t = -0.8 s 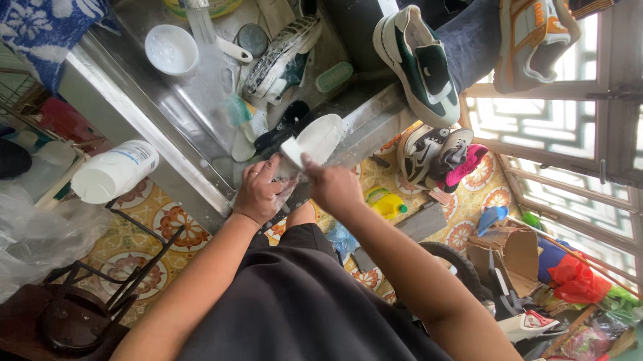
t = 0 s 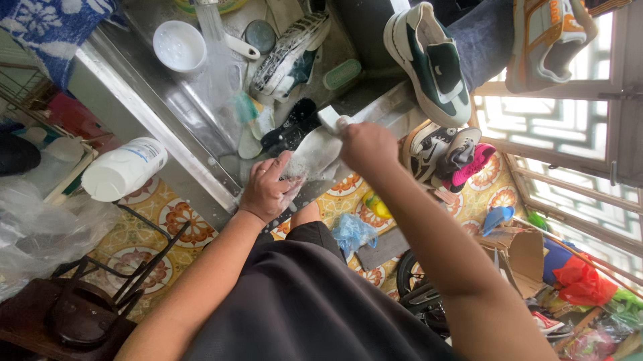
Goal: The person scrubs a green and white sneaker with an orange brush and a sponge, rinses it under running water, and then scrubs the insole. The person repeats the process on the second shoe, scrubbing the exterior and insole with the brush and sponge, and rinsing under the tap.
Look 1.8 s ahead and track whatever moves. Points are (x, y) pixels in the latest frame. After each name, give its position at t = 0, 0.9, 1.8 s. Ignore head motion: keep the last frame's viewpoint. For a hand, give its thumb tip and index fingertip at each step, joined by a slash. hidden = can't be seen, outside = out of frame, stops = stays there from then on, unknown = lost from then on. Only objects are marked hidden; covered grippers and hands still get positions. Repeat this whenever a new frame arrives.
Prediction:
white scrub brush: (331, 119) (352, 134) (344, 142)
right hand: (341, 150)/(338, 151) (354, 166)/(345, 151) (351, 170)/(345, 152)

